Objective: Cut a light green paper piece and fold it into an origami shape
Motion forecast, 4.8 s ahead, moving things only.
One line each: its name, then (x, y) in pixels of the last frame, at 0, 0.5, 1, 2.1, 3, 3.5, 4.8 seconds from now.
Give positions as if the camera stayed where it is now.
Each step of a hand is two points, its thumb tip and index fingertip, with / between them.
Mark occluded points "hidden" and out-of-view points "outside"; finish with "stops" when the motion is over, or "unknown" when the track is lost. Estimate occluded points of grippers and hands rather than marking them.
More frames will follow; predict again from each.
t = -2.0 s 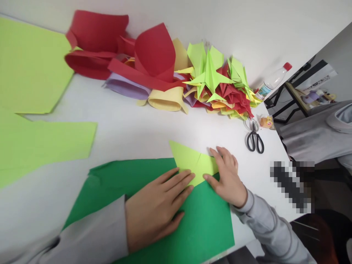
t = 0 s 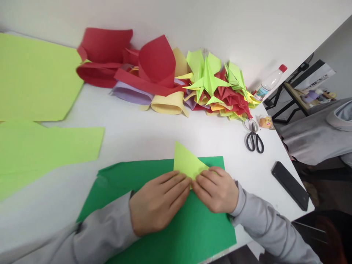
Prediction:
folded light green paper: (189, 164) (194, 165) (193, 166) (185, 156) (191, 164) (189, 165) (184, 161)
left hand: (183, 196)/(191, 192) (177, 197)/(185, 192) (173, 195)/(182, 192) (166, 179)/(173, 179) (173, 206)/(188, 197) (176, 210)/(182, 210) (167, 190)/(170, 198)
right hand: (196, 188)/(193, 185) (201, 186)/(197, 183) (204, 184)/(201, 184) (218, 168)/(216, 162) (196, 192)/(191, 188) (196, 194)/(193, 192) (217, 166)/(213, 164)

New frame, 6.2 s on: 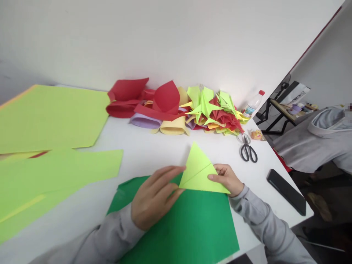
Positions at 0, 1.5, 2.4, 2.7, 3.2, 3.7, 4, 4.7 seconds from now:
folded light green paper: (201, 175) (191, 157) (197, 159) (198, 158) (198, 157) (197, 161) (194, 167) (190, 154)
left hand: (179, 187)/(179, 193) (199, 176)/(193, 188) (197, 180)/(189, 187) (196, 180)/(189, 187) (197, 179)/(187, 187) (197, 183)/(190, 188) (197, 188)/(191, 194) (193, 174)/(187, 181)
right hand: (208, 178)/(205, 175) (192, 168)/(194, 179) (191, 174)/(196, 177) (191, 175)/(197, 179) (191, 173)/(195, 179) (192, 174)/(195, 176) (201, 163)/(200, 161) (191, 173)/(191, 176)

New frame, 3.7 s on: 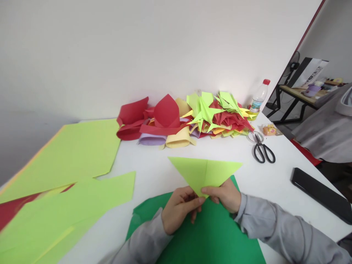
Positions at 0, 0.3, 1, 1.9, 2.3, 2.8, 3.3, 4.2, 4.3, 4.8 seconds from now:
folded light green paper: (205, 173) (203, 180) (197, 166) (184, 179) (186, 176) (188, 178) (189, 180) (212, 156) (209, 160) (199, 183)
left hand: (208, 199)/(203, 204) (209, 205)/(204, 210) (203, 189)/(198, 197) (203, 192)/(198, 206) (204, 192)/(199, 206) (201, 191)/(197, 204) (206, 195)/(201, 206) (190, 185)/(187, 188) (195, 188)/(191, 190) (202, 194)/(200, 205)
right hand: (201, 190)/(205, 190) (209, 176)/(209, 171) (200, 189)/(202, 190) (199, 194)/(205, 194) (201, 194)/(207, 197) (205, 191)/(210, 194) (202, 201)/(202, 202) (217, 176)/(222, 178) (216, 179)/(220, 180) (205, 199)/(203, 200)

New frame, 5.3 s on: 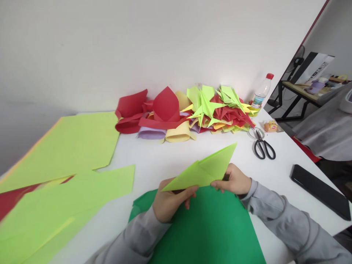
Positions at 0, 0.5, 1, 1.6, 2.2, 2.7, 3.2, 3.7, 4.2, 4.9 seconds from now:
folded light green paper: (205, 172) (210, 164) (215, 161) (223, 150) (219, 157) (202, 173) (194, 172) stops
left hand: (199, 186)/(194, 194) (193, 181)/(187, 189) (191, 182)/(182, 190) (183, 175)/(171, 187) (187, 173)/(183, 179) (199, 184)/(197, 198) (206, 196)/(204, 199) (204, 197)/(203, 200) (202, 199)/(197, 205) (197, 200)/(193, 206)
right hand: (210, 186)/(212, 186) (216, 180)/(221, 179) (220, 177)/(224, 175) (225, 166)/(229, 167) (222, 173)/(226, 172) (205, 204)/(202, 196) (199, 193)/(201, 199) (203, 192)/(203, 191) (216, 171)/(222, 173) (231, 155)/(236, 157)

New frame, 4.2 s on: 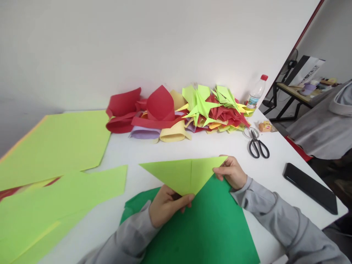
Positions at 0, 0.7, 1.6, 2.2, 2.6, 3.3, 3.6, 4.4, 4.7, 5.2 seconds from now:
folded light green paper: (188, 173) (188, 173) (199, 184) (195, 179) (186, 180) (187, 173) (190, 173) (187, 176) (188, 178) (196, 175)
left hand: (197, 198)/(192, 204) (192, 199)/(188, 205) (190, 178)/(194, 182) (192, 187)/(191, 155) (196, 198)/(189, 153) (179, 180)/(184, 152) (189, 180)/(184, 150) (179, 172)/(183, 157) (178, 169)/(185, 157) (182, 174)/(189, 158)
right hand: (211, 170)/(218, 172) (226, 154)/(231, 156) (213, 188)/(210, 186) (203, 181)/(196, 171) (186, 197)/(187, 176) (197, 173)/(193, 161) (199, 174)/(190, 162) (201, 174)/(192, 163) (205, 168)/(198, 159) (215, 162)/(214, 162)

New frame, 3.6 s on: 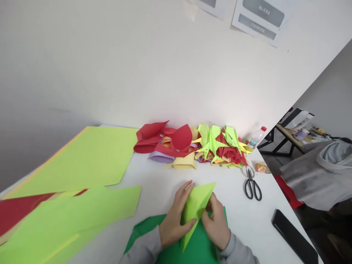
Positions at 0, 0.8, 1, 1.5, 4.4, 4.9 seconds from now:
folded light green paper: (195, 208) (192, 210) (192, 212) (199, 210) (198, 231) (204, 231)
left hand: (194, 214)/(193, 184) (186, 205)/(191, 190) (185, 201)/(191, 189) (188, 207)/(195, 192) (192, 199)/(199, 199) (195, 205)/(203, 203)
right hand: (203, 210)/(198, 197) (204, 211)/(199, 199) (207, 204)/(203, 194) (216, 199)/(215, 200) (201, 205)/(189, 209) unknown

